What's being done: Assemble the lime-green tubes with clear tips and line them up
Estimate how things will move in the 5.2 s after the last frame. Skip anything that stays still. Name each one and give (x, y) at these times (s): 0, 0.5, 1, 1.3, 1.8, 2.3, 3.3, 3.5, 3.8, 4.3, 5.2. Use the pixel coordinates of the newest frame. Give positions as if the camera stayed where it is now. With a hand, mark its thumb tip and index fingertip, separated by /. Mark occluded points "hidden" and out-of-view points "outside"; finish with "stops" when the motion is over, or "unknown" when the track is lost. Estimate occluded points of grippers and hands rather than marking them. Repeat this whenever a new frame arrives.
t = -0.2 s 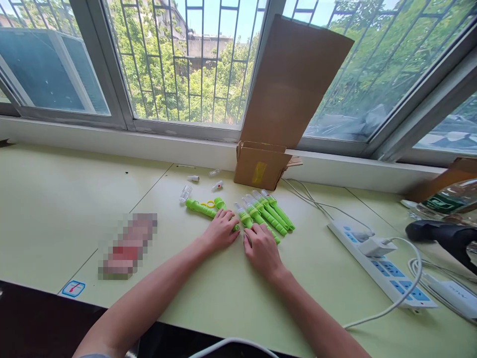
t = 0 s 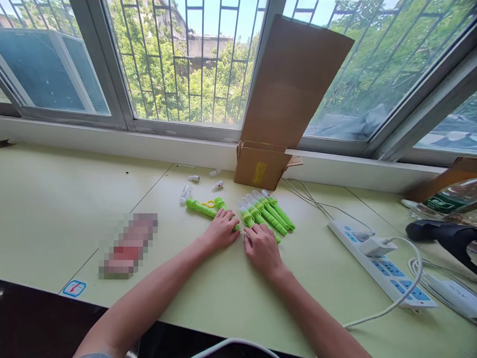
small yellow ring: (210, 204) (210, 204) (210, 204) (210, 204) (210, 204) (210, 204) (210, 204) hidden hidden hidden (214, 194)
right hand: (247, 236)/(244, 235) (247, 235)/(245, 233) (248, 235)/(246, 231) (244, 236)/(240, 228) (239, 238)/(237, 225) (239, 237)/(237, 225) (238, 239)/(232, 229) (239, 239)/(234, 229) (238, 240)/(233, 229) (237, 242)/(234, 229) (242, 240)/(239, 223)

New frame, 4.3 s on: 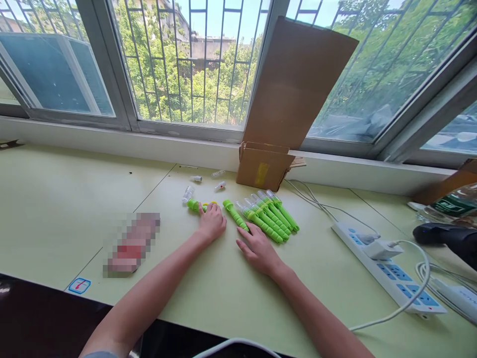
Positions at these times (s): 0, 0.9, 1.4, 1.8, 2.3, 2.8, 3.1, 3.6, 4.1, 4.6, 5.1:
left hand: (223, 217)/(222, 211) (220, 206)/(220, 193) (220, 203)/(220, 194) (220, 202)/(221, 196) (221, 204)/(221, 196) (223, 201)/(222, 197) stops
right hand: (239, 242)/(236, 230) (244, 240)/(241, 223) (244, 240)/(241, 221) stops

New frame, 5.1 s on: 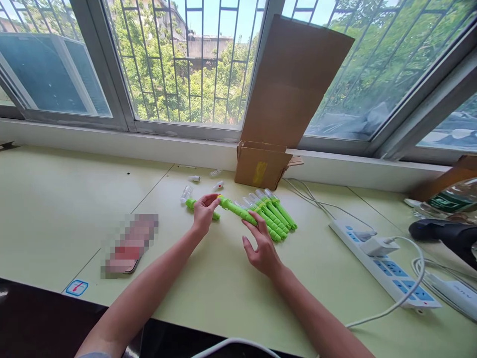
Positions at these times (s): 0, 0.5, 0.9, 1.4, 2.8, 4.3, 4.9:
lime-green tube without tip: (239, 211) (240, 220) (244, 221) (244, 222) (246, 224) stops
small yellow ring: (220, 197) (225, 200) (229, 202) (229, 204) (232, 206) stops
left hand: (222, 200)/(218, 196) (227, 203)/(223, 197) (233, 208)/(229, 199) (233, 210)/(230, 202) (237, 212)/(236, 206) stops

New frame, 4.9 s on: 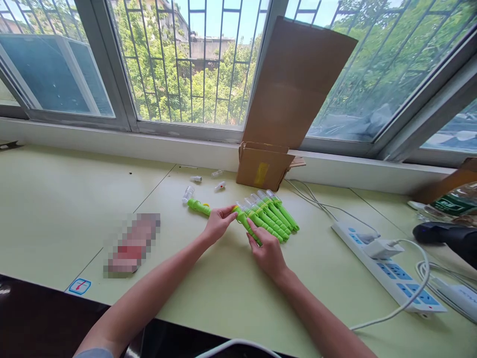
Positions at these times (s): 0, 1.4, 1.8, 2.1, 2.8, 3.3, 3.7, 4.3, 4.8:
lime-green tube without tip: (249, 226) (251, 226) (251, 226) (251, 226) (250, 224) (243, 235) (242, 234) (241, 235) (243, 238)
left hand: (240, 214)/(241, 207) (244, 219)/(244, 205) (242, 217)/(244, 206) (243, 218)/(244, 206) (243, 219)/(241, 206) (242, 222)/(246, 209) (241, 226)/(247, 214) (241, 224)/(247, 218) (241, 220)/(244, 208)
right hand: (250, 236)/(247, 219) (254, 230)/(247, 221) (251, 231)/(248, 220) (251, 235)/(249, 220) (249, 233)/(247, 218) (247, 236)/(237, 226) (244, 239)/(238, 225) (246, 247)/(238, 229) (246, 233)/(235, 238)

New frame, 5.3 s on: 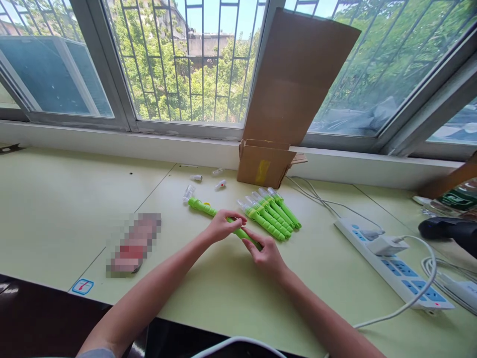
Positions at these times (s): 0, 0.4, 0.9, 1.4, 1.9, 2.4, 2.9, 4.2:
small yellow ring: hidden hidden (227, 218) hidden hidden hidden hidden (219, 226)
left hand: (244, 222)/(248, 224) (244, 223)/(249, 222) (236, 204)/(248, 209) (235, 204)/(251, 220) (234, 202)/(250, 219) (234, 203)/(250, 222) (233, 203)/(251, 222) (227, 198)/(240, 212)
right hand: (243, 242)/(238, 227) (246, 244)/(240, 226) (246, 238)/(238, 225) (243, 241)/(232, 238) (244, 241)/(236, 231) (242, 244)/(234, 233) (244, 239)/(240, 250) (241, 245)/(235, 231)

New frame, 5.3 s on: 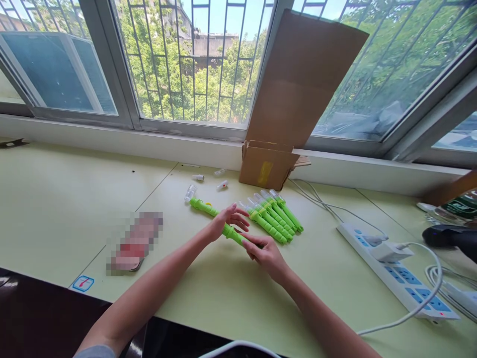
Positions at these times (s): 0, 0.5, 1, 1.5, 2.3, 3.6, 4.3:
lime-green tube without tip: (241, 240) (244, 237) (243, 238) (249, 227) (251, 227) (251, 230) (252, 232)
small yellow ring: hidden (226, 221) (231, 215) (236, 209) (236, 210) hidden hidden
left hand: (235, 203)/(250, 217) (230, 199)/(249, 210) (233, 201)/(250, 215) (236, 203)/(246, 207) (238, 204)/(248, 204) (242, 207)/(249, 208) (243, 208)/(251, 207)
right hand: (243, 241)/(236, 237) (246, 235)/(242, 244) (245, 237)/(236, 234) (253, 229)/(247, 222) (251, 235)/(249, 220) (253, 230)/(245, 224) (255, 229)/(253, 237)

